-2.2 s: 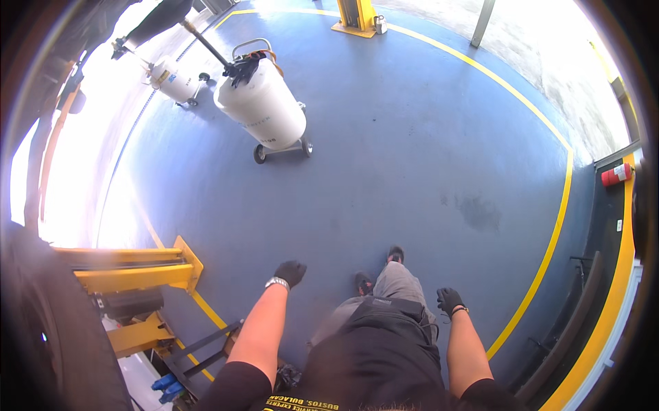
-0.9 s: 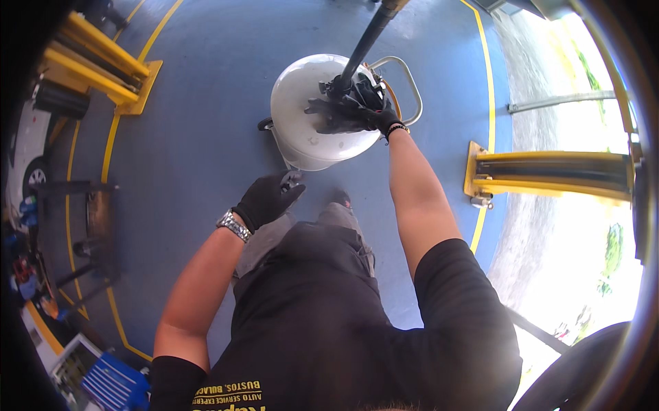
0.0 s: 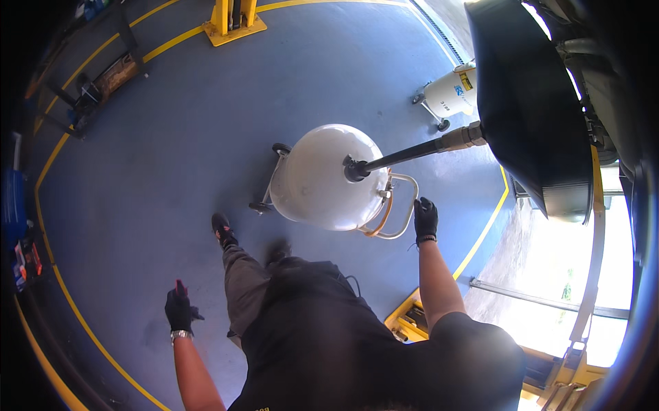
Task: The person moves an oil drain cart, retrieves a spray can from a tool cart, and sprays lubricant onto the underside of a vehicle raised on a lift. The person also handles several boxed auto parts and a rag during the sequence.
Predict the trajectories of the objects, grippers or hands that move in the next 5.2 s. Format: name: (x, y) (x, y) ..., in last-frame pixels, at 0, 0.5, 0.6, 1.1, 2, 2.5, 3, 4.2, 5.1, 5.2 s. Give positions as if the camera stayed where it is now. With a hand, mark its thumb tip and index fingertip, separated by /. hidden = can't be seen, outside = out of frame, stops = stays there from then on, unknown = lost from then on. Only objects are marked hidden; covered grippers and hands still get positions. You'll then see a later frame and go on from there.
white oil drain cart with round black pan: (329, 177) (343, 180) (342, 181) (345, 178) (340, 184) (333, 185) (335, 188) (320, 200) (323, 193) (324, 194)
black work gloves with red cuff: (185, 303) (212, 276) (217, 255) (273, 188) (357, 167) (355, 166) (359, 168) (187, 323) (268, 381) (270, 383)
left hand: (183, 285)/(185, 292) (216, 264)/(210, 259) (224, 245)/(216, 239) (281, 188)/(279, 182) (354, 148)/(348, 177) (366, 161)/(367, 177) (372, 168)/(369, 184) (177, 301)/(185, 310) (251, 366)/(256, 371) (254, 371)/(259, 376)
right hand: (413, 197)/(420, 193) (430, 135)/(439, 129) (430, 134)/(441, 130) (445, 132)/(451, 141) (418, 150)/(418, 156) (398, 168)/(397, 176) (421, 199)/(419, 201) (372, 288)/(371, 272) (321, 265)/(324, 262) (319, 265)/(322, 260)

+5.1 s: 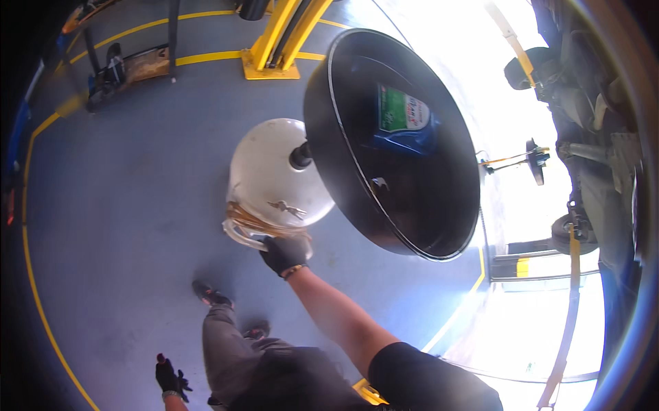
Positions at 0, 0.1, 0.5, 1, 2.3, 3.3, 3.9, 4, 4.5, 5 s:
white oil drain cart with round black pan: (280, 175) (280, 174) (284, 173) (306, 184) (264, 183) (259, 149) (258, 174) stops
black work gloves with red cuff: (175, 377) (178, 384) (204, 373) outside outside (215, 366) (221, 282) (217, 282) (312, 357) (411, 323)
left hand: (162, 357)/(167, 365) (166, 367)/(170, 375) (191, 353)/(193, 352) outside (196, 397)/(204, 404) (222, 354)/(219, 361) (233, 280)/(224, 274) (228, 275)/(215, 269) (310, 355)/(306, 360) (411, 330)/(405, 333)
right hand: (261, 247)/(266, 246) (259, 246)/(264, 245) (255, 240)/(261, 237) (249, 227)/(259, 224) (286, 195)/(293, 187) (275, 179)/(279, 180) (210, 257)/(199, 276) (202, 262)/(194, 285) (301, 367)/(325, 368) (421, 337)/(417, 331)

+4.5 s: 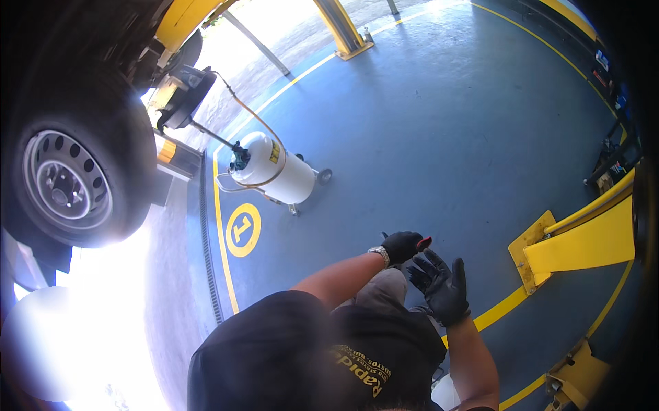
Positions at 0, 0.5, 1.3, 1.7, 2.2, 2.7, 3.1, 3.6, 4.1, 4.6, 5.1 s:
white oil drain cart with hose, gauge and jug: (274, 170) (274, 170) (274, 170) (274, 170) (278, 160) (280, 156) (277, 155) (272, 157) (260, 166) (226, 176) (218, 173)
black work gloves with red cuff: (417, 248) (286, 283) (278, 241) (244, 209) (235, 186) (235, 188) (233, 192) (233, 195) (225, 206) (226, 209) (229, 210)
left hand: (420, 251)/(423, 243) (286, 274)/(292, 269) (283, 236)/(276, 232) (237, 204)/(242, 205) (230, 182)/(234, 184) (233, 180)/(238, 182) (230, 181)/(236, 182) (228, 184)/(234, 184) (220, 194)/(227, 195) (219, 199)/(225, 198) (223, 200)/(228, 201)
right hand: (461, 258)/(426, 253) (277, 272)/(278, 273) (311, 179)/(308, 182) (274, 156)/(273, 158) (241, 158)/(244, 162) (222, 214)/(227, 216) (222, 211)/(230, 212) (254, 267)/(263, 267) (201, 211)/(202, 202) (148, 123)/(150, 114) (136, 127)/(137, 119)

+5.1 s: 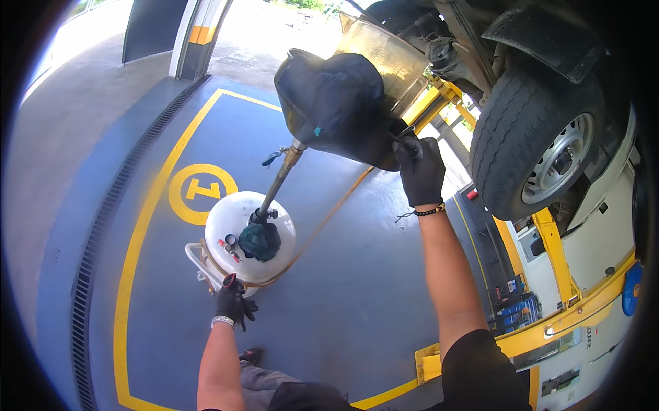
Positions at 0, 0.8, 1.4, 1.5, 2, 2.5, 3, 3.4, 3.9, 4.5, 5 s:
white oil drain cart with hose, gauge and jug: (249, 238) (264, 242) (258, 267) (259, 269) (262, 270) (291, 261) (332, 273) (343, 278) (243, 329) stops
black work gloves with red cuff: (242, 301) (278, 308) (275, 321) (277, 321) (303, 340) (321, 297) (329, 289) (354, 286) (352, 272) (280, 331) (292, 321)
left hand: (239, 283)/(240, 284) (264, 288)/(268, 290) (271, 311)/(266, 312) (271, 312)/(265, 313) (290, 337)/(290, 338) (311, 303)/(306, 303) (335, 318)/(321, 308) (373, 316)/(357, 313) (367, 303)/(358, 297) (274, 312)/(272, 344) (289, 310)/(285, 333)
right hand: (394, 146)/(403, 144) (438, 155)/(442, 143) (416, 144)/(412, 139) (414, 139)/(412, 131) (380, 126)/(377, 119) (362, 130)/(362, 123) (385, 151)/(386, 144) (387, 154)/(387, 148) (379, 192)/(378, 192) (320, 184)/(319, 180) (318, 190)/(309, 195)

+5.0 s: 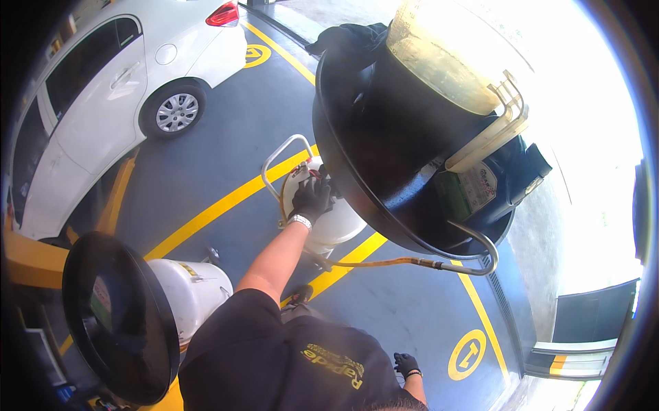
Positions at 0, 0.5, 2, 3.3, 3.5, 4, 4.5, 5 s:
black work gloves with red cuff: (319, 187) (309, 199) (309, 199) hidden hidden hidden hidden hidden
left hand: (328, 191)/(315, 179) (308, 273)/(295, 257) outside (104, 373)/(106, 374) (100, 372)/(104, 374) (112, 373)/(117, 374) (74, 375)/(74, 375) unknown
right hand: (394, 368)/(395, 356) (408, 336)/(409, 326) (250, 365)/(252, 360) (102, 304)/(107, 298) (89, 303)/(92, 296) (71, 307)/(73, 301) (60, 317)/(62, 311) (52, 352)/(52, 349)

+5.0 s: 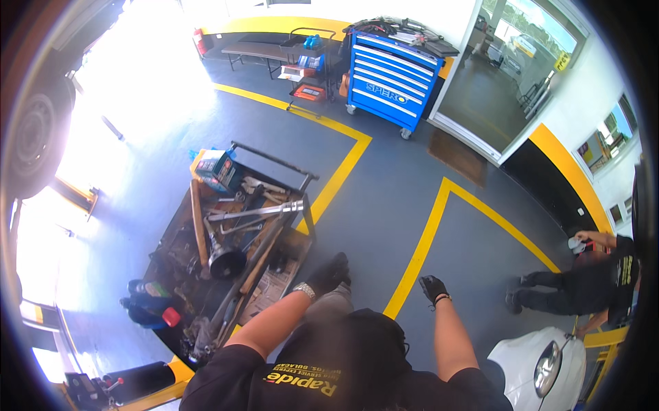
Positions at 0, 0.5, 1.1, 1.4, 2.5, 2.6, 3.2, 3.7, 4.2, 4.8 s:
orange and white parts box: (293, 73) (293, 73) (293, 73) (293, 73) (283, 63) (275, 56) (208, 86) (168, 114) (216, 79) (184, 148)
left hand: (346, 270)/(346, 264) (299, 191)/(290, 192) (313, 205)/(306, 214) (323, 213)/(319, 225) (304, 113)/(304, 120) (288, 100)/(285, 105) (228, 86)/(226, 90) (194, 117)/(185, 124) (235, 118)/(237, 121) (189, 143)/(192, 152)
right hand: (422, 281)/(424, 285) (438, 254)/(436, 264) (427, 134)/(428, 136) (378, 115)/(379, 116) (297, 68)/(295, 66) (291, 59)/(288, 58) (233, 76)/(220, 75) (194, 107)/(178, 107) (206, 98)/(203, 92) (169, 257)/(176, 269)

